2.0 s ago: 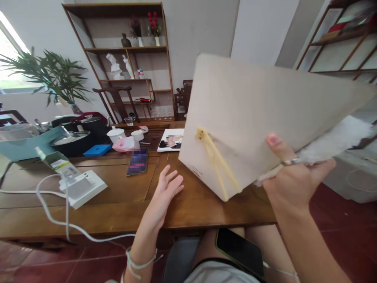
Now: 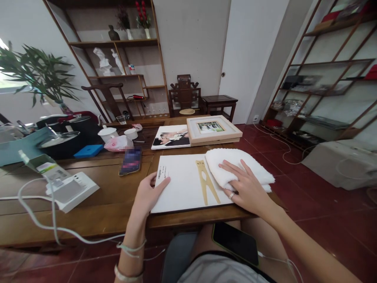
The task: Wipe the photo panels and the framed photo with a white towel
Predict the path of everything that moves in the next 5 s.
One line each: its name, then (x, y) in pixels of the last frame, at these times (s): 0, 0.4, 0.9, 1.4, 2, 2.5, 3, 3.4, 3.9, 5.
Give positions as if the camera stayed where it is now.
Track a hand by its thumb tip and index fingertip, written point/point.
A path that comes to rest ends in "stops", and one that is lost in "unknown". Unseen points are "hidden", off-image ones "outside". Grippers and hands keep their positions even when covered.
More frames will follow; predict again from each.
white towel: (236, 167) (233, 166) (233, 166) (232, 165) (243, 183) (231, 161) (241, 182) (226, 155) (240, 180) (243, 183)
left hand: (171, 180)/(166, 174) (177, 180)/(174, 168) (180, 182)/(180, 172) (178, 184)/(177, 171) stops
right hand: (227, 187)/(229, 194) (237, 186)/(232, 196) (226, 186)/(224, 189) (226, 183)/(220, 183) (242, 210)/(240, 216) (223, 178)/(220, 180) (243, 208)/(238, 215) (218, 169)/(217, 172) (236, 205)/(237, 212) (237, 208)/(237, 214)

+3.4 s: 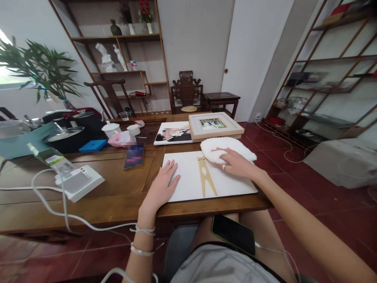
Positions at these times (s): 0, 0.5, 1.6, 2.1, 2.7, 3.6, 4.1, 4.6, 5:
white towel: (227, 150) (240, 174) (244, 177) (224, 153) (210, 182) (208, 176) (198, 170) (206, 162) (186, 152)
right hand: (219, 164)/(218, 167) (236, 198)/(236, 204) (237, 200)/(237, 206) (205, 158)/(205, 164) (206, 209)/(201, 214) (203, 200)/(197, 202) (187, 194)/(182, 193) (200, 183)/(199, 183) (179, 160)/(178, 161)

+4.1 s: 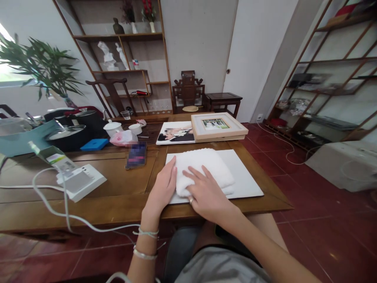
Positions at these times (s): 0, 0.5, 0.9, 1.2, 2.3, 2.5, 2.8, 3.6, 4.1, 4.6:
white towel: (203, 171) (210, 163) (189, 152) (190, 151) (242, 165) (240, 153) (239, 158) (231, 149) (242, 168) (240, 156)
left hand: (176, 168)/(177, 158) (179, 172)/(182, 166) stops
right hand: (191, 195)/(186, 194) (204, 184)/(203, 185) (182, 161)/(181, 162) (187, 161)/(183, 163) (234, 180)/(245, 186) (227, 163)/(232, 167) (229, 173)/(226, 174) (218, 162)/(220, 164) (233, 190)/(238, 195) (228, 166)/(230, 170)

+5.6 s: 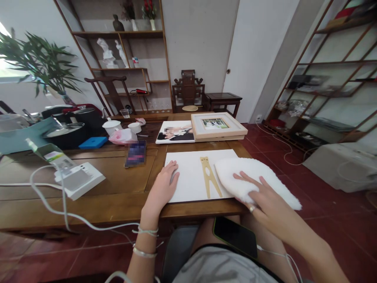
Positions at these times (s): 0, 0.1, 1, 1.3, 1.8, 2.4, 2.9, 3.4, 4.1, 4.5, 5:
white towel: (252, 180) (253, 176) (246, 177) (242, 159) (222, 166) (222, 160) (220, 178) (218, 157) (213, 182) (210, 161) (207, 169)
right hand: (252, 206)/(249, 213) (251, 196)/(246, 201) (246, 203)/(245, 211) (225, 166)/(221, 169) (214, 187)/(206, 188) (217, 176)/(210, 177) (218, 203)/(209, 207) (209, 171)/(202, 168) (206, 209)/(198, 208) (199, 179)/(193, 178) (216, 190)/(210, 194)

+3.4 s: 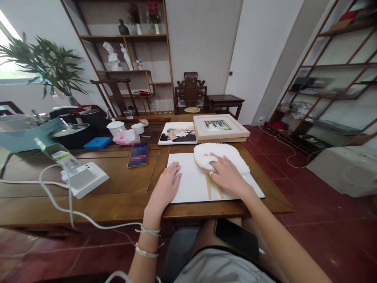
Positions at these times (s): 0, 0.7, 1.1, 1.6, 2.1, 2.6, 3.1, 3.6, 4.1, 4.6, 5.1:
white towel: (220, 158) (215, 183) (212, 162) (209, 170) (184, 151) (225, 149) (247, 176) (236, 151) (248, 173) (241, 158) (243, 170)
right hand: (211, 172)/(204, 169) (208, 210)/(200, 209) (201, 180)/(195, 179) (218, 191)/(212, 195) (177, 162)/(178, 164) (220, 157)/(220, 161) (247, 198)/(245, 205) (235, 165)/(230, 168) (248, 195)/(246, 200) (236, 171)/(232, 175) (238, 190)/(233, 193)

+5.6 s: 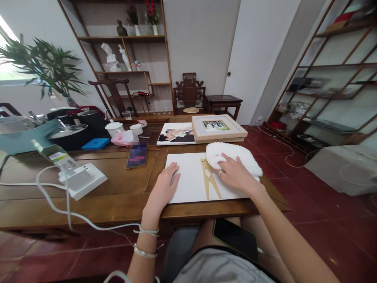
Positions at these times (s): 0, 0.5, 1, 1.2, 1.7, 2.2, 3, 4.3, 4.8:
white towel: (232, 159) (223, 162) (228, 175) (219, 159) (215, 168) (218, 176) (215, 181) (206, 170) (192, 151)
right hand: (223, 170)/(217, 173) (212, 177)/(206, 176) (215, 189)/(209, 190) (206, 169)/(202, 170) (203, 190)/(198, 187) (208, 194)/(201, 194) (208, 210)/(201, 212) (213, 190)/(207, 194) (181, 160)/(184, 164)

